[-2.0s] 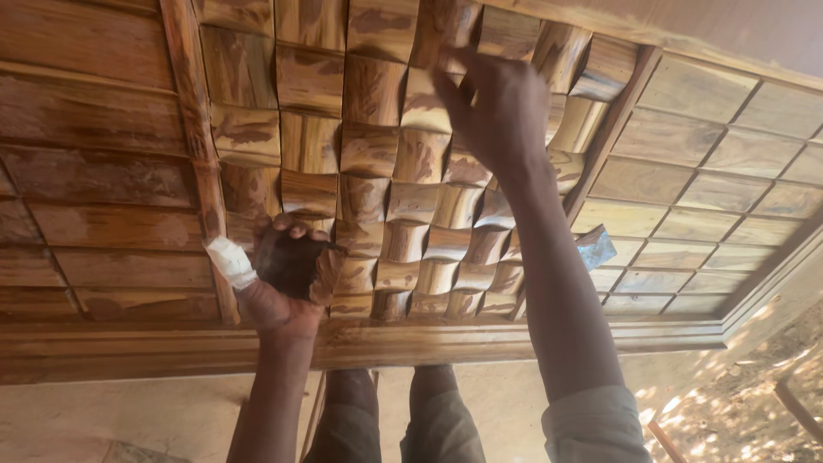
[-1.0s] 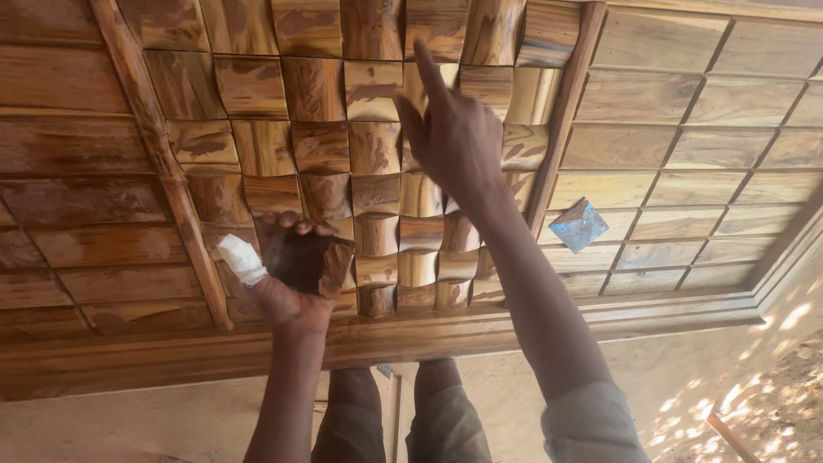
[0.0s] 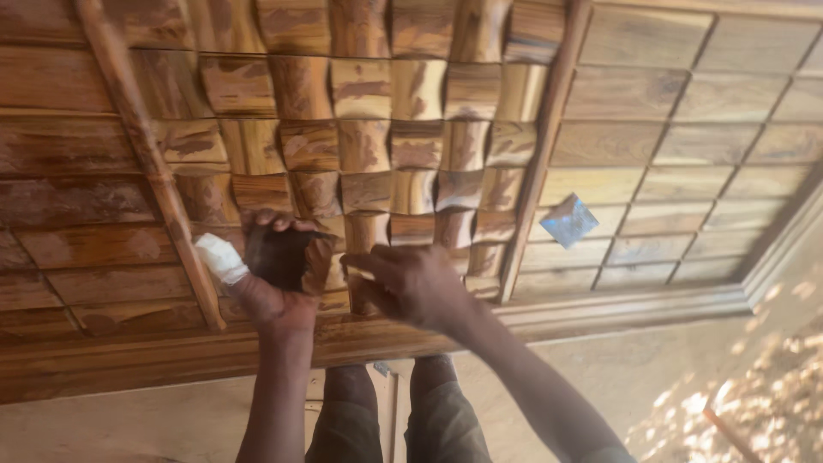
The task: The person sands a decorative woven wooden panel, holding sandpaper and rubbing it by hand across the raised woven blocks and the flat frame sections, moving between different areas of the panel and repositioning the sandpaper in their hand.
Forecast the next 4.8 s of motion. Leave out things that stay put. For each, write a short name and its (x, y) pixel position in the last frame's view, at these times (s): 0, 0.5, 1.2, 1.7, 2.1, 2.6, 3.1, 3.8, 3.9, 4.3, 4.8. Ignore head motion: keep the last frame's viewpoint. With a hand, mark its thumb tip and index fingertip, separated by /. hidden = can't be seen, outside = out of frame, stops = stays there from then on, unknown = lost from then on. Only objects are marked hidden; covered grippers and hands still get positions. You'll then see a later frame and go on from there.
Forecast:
dark scraper plate with brown putty: (287, 258) (316, 266) (289, 268) (295, 261) (314, 278) (322, 284) (311, 286) (313, 283) (315, 281) (308, 285) (262, 263)
left hand: (192, 245)/(250, 221) (238, 250)/(286, 226) (200, 250)/(253, 229) (222, 237)/(261, 219) (237, 256)/(281, 237) (237, 270)/(288, 242) (227, 275)/(275, 244) (234, 268)/(278, 243) (235, 264)/(279, 244) (230, 263)/(276, 245) (161, 238)/(227, 222)
right hand: (357, 275)/(345, 253) (453, 88)/(470, 59) (448, 49)/(472, 10) (362, 296)/(352, 260) (472, 132)/(492, 93) (473, 132)/(468, 99) (449, 142)/(476, 93) (377, 318)/(370, 281) (372, 330)/(371, 304) (409, 127)/(472, 111) (393, 112)/(449, 110)

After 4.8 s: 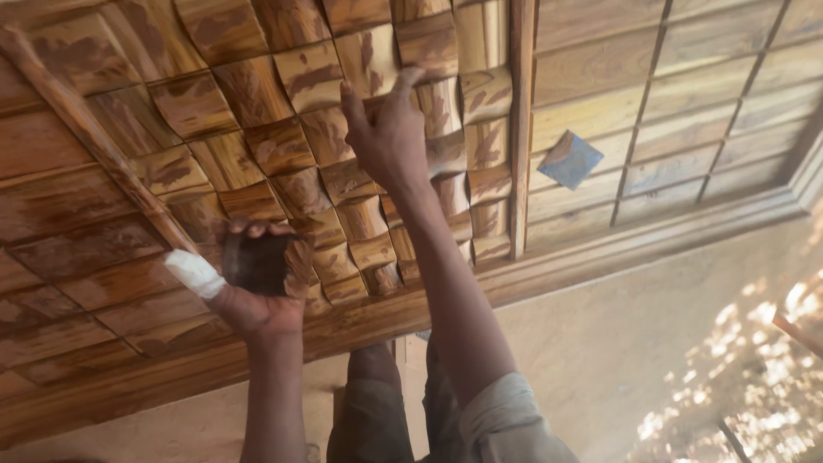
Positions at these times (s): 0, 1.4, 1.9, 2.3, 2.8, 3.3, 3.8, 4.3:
dark scraper plate with brown putty: (267, 264) (298, 265) (345, 275) (397, 298) (463, 314) (455, 306) stops
left hand: (167, 262)/(223, 233) (211, 262)/(257, 237) (268, 279)/(303, 242) (329, 303)/(366, 271) (419, 300)/(447, 282) (411, 296)/(439, 276) (409, 292)/(436, 271) (410, 288)/(435, 268)
right hand: (356, 84)/(418, 65) (349, 304)/(339, 241) (445, 173)/(446, 126) (481, 190)/(486, 158) (493, 135)/(519, 79) (502, 78)/(495, 34) (515, 68)/(487, 40) (521, 55)/(497, 35)

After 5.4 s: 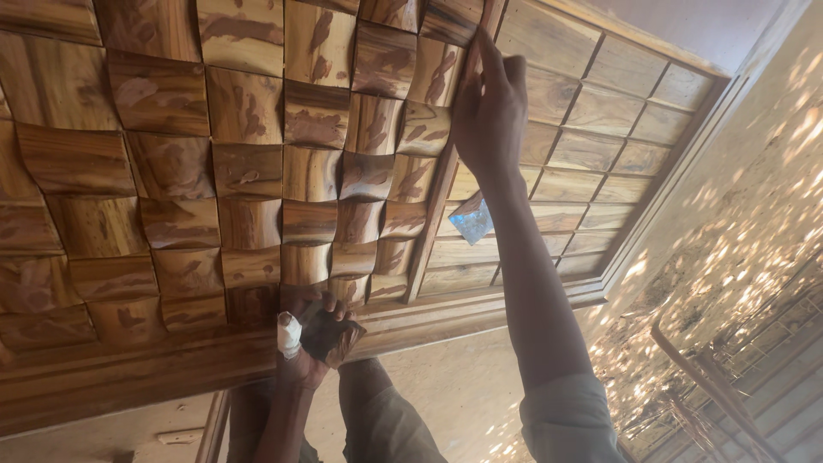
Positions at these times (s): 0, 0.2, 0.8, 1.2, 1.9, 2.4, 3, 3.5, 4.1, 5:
dark scraper plate with brown putty: (329, 337) (328, 336) (327, 334) (327, 333) (327, 330) (301, 324) (279, 289) (268, 301) (251, 247) (227, 249)
left hand: (283, 318)/(318, 298) (282, 318)/(316, 299) (275, 316)/(312, 295) (279, 316)/(314, 293) (268, 318)/(309, 290) (213, 331)/(263, 284) (170, 292)/(232, 263) (174, 297)/(229, 260) (148, 238)/(198, 209) (109, 248)/(174, 207)
right hand: (478, 75)/(482, 25) (481, 54)/outside (503, 49)/(488, 7) (482, 57)/outside (383, 268)/(385, 222) (342, 369)/(326, 330) (383, 132)/(427, 72) (402, 61)/(456, 6) (356, 167)/(352, 120) (396, 98)/(445, 40)

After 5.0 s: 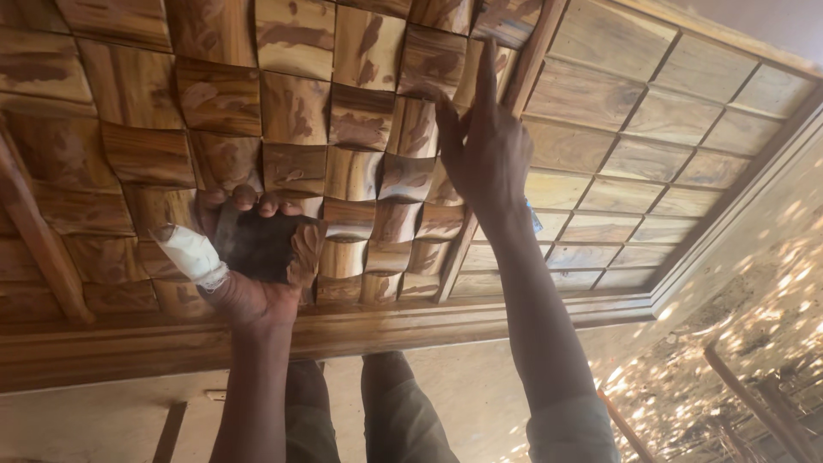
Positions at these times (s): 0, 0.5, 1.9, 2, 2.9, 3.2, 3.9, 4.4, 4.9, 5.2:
dark scraper plate with brown putty: (269, 248) (276, 252) (260, 279) (266, 280) (248, 310) (250, 313) (392, 320) (411, 366) stops
left hand: (167, 243)/(224, 207) (174, 247)/(236, 214) (155, 282)/(212, 231) (166, 268)/(224, 233) (142, 306)/(205, 266) (142, 305)/(212, 264) (321, 303)/(365, 270) (350, 365)/(382, 336) (366, 366)/(397, 350) (371, 363)/(402, 340)
right hand: (442, 102)/(498, 43) (442, 70)/(503, 9) (492, 49)/outside (501, 42)/(483, 10) (465, 81)/(506, 28) (461, 93)/(483, 52) (437, 358)/(434, 324) (456, 346)/(455, 315) (461, 289)/(478, 270) (481, 246)/(495, 228)

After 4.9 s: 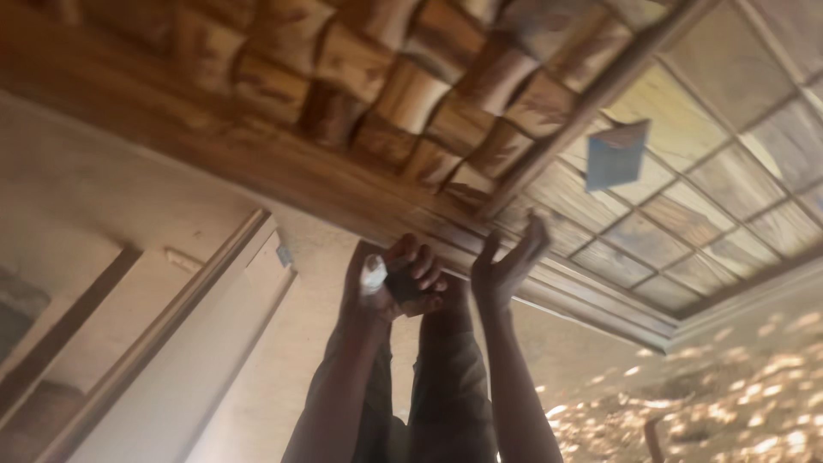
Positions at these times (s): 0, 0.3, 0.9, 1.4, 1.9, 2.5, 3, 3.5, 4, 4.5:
dark scraper plate with brown putty: (414, 291) (416, 286) (402, 287) (397, 284) (399, 284) (399, 271) stops
left hand: (370, 261)/(408, 261) (375, 261)/(417, 253) (349, 268)/(395, 256) (345, 268)/(391, 255) (343, 266)/(389, 251) (333, 270)/(382, 232) (329, 270)/(381, 229) (329, 271)/(380, 238) (334, 268)/(384, 232) (330, 265)/(383, 228)
right hand: (500, 229)/(532, 211) (546, 187)/(573, 173) (415, 141)/(414, 96) (412, 148)/(415, 102) (403, 169)/(414, 130) (429, 320)/(419, 297) (437, 126)/(471, 53) (440, 117)/(477, 50) (436, 113)/(449, 51) (426, 93)/(456, 13)

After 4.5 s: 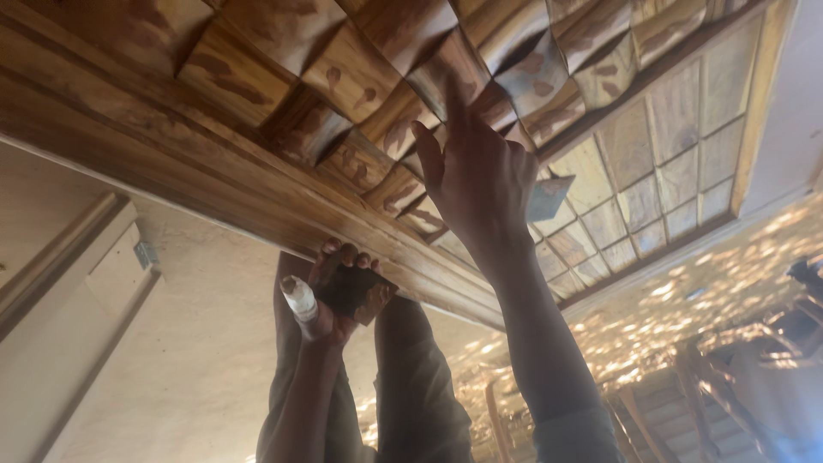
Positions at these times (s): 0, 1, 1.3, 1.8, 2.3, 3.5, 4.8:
dark scraper plate with brown putty: (355, 293) (355, 292) (358, 290) (316, 240) (247, 273) (250, 293) (285, 287)
left hand: (278, 289)/(332, 245) (283, 286)/(337, 248) (285, 286)/(344, 245) (221, 225)/(272, 180) (131, 268)/(200, 226) (128, 288)/(204, 228) (170, 281)/(234, 254)
right hand: (415, 128)/(459, 64) (428, 135)/(437, 60) (438, 124)/(444, 60) (375, 275)/(363, 233) (433, 130)/(471, 63) (432, 106)/(478, 32) (393, 143)/(438, 70)

